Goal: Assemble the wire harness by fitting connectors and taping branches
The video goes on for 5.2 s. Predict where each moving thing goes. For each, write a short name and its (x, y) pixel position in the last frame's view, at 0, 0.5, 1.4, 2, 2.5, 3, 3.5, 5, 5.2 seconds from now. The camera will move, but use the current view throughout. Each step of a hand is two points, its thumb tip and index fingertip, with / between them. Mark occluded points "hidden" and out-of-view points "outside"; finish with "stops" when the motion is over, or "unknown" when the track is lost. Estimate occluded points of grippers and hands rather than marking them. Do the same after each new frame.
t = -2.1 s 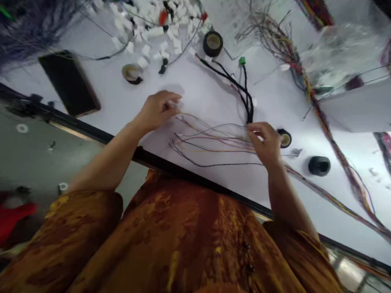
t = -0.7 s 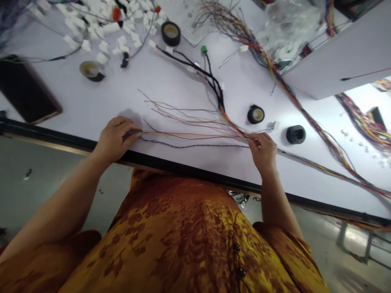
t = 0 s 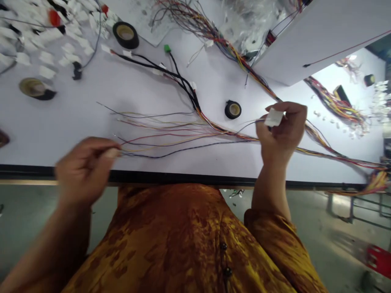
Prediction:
white plastic connector: (274, 118) (106, 119) (113, 99) (113, 93) (114, 79) (114, 82) (133, 156) (111, 121) (109, 115)
multicolored wire harness: (205, 126) (192, 125) (198, 126) (192, 124) (191, 120) (185, 121) (191, 123) (193, 127) (193, 127)
left hand: (117, 156)/(119, 142) (117, 124)/(106, 110) (115, 98)/(112, 95) (121, 97)/(116, 85) (120, 83)/(119, 71) (123, 92)/(122, 72) (141, 161)/(148, 156) (118, 119)/(118, 114) (118, 117)/(113, 105)
right hand: (257, 121)/(267, 109) (196, 126)/(190, 118) (208, 134)/(204, 134) (196, 123)/(195, 126) (195, 123)/(196, 125) (182, 120)/(188, 127) (140, 124)/(139, 124) (143, 65)/(143, 75) (142, 67)/(143, 77)

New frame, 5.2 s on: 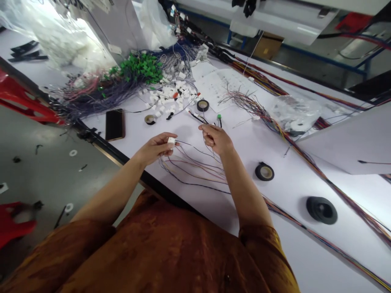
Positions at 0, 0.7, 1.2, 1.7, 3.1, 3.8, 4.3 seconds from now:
white plastic connector: (172, 142) (178, 129) (179, 128) (180, 127) (181, 132) (185, 135) (183, 131)
multicolored wire harness: (218, 171) (215, 164) (214, 165) (224, 161) (218, 158) stops
left hand: (175, 146)/(176, 138) (176, 133)/(182, 125) (179, 124)/(182, 127) (180, 116)/(186, 127) (181, 121)/(190, 127) (188, 128)/(192, 133) (184, 123)/(190, 128)
right hand: (202, 125)/(200, 129) (200, 124)/(198, 128) (199, 122)/(199, 124) (190, 129)/(193, 131) (187, 135)/(186, 140) (188, 137)/(189, 143) (186, 131)/(190, 131)

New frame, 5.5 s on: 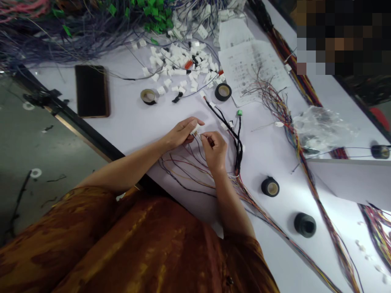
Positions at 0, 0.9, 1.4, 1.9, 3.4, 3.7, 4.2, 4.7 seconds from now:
white plastic connector: (195, 129) (199, 134) (194, 121) (194, 120) (195, 125) (194, 124) (195, 125) (195, 128)
left hand: (199, 120)/(204, 126) (201, 125)/(205, 133) (192, 114)/(200, 118) (192, 114)/(200, 119) (196, 116)/(200, 120) (197, 115)/(202, 120) (198, 118)/(203, 122) (200, 120)/(203, 124)
right hand: (202, 136)/(201, 140) (201, 137)/(200, 143) (234, 190)/(231, 189) (218, 185)/(217, 190) (203, 129)/(203, 134) (201, 134)/(202, 140) stops

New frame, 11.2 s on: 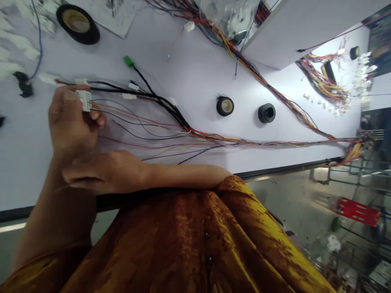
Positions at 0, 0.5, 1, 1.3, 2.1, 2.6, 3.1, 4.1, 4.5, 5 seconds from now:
white plastic connector: (84, 100) (84, 100) (83, 100) (67, 106) (83, 110) (88, 110) (94, 111) (79, 113) (63, 123) (59, 141)
multicolored wire harness: (188, 133) (188, 129) (188, 134) (175, 133) (174, 133) (175, 132) (176, 132) (179, 133) (181, 136) (183, 137)
right hand: (67, 201)/(82, 194) (104, 242)/(108, 228) (95, 153)/(102, 156) (95, 109)/(104, 118) (100, 113)/(109, 120) (107, 115)/(117, 123) (112, 115)/(119, 123) (103, 124)/(102, 105) (103, 128)/(116, 130) (110, 139)/(113, 136)

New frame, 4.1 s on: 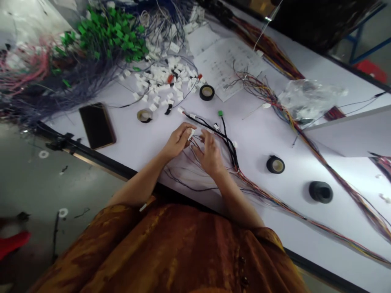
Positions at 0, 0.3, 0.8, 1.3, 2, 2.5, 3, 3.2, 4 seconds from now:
white plastic connector: (191, 134) (186, 138) (179, 145) (176, 142) (181, 139) (185, 147) (181, 141) (182, 145) (196, 133)
black tape roll: (276, 164) (276, 164) (276, 164) (276, 164) (203, 143) (200, 144) (205, 143) (208, 141) (217, 150)
multicolored wire harness: (237, 171) (238, 174) (237, 175) (238, 177) (224, 175) (223, 179) (238, 178) (239, 177) (242, 181)
left hand: (193, 129)/(196, 130) (189, 132)/(192, 133) (188, 151)/(188, 146) (188, 146)/(185, 147) (190, 144)/(189, 142) (192, 149)/(189, 148) (193, 145)/(191, 145) (196, 149)/(192, 147) (202, 154)/(202, 146)
right hand: (194, 143)/(198, 133) (193, 145)/(194, 148) (192, 153)/(191, 151) unknown

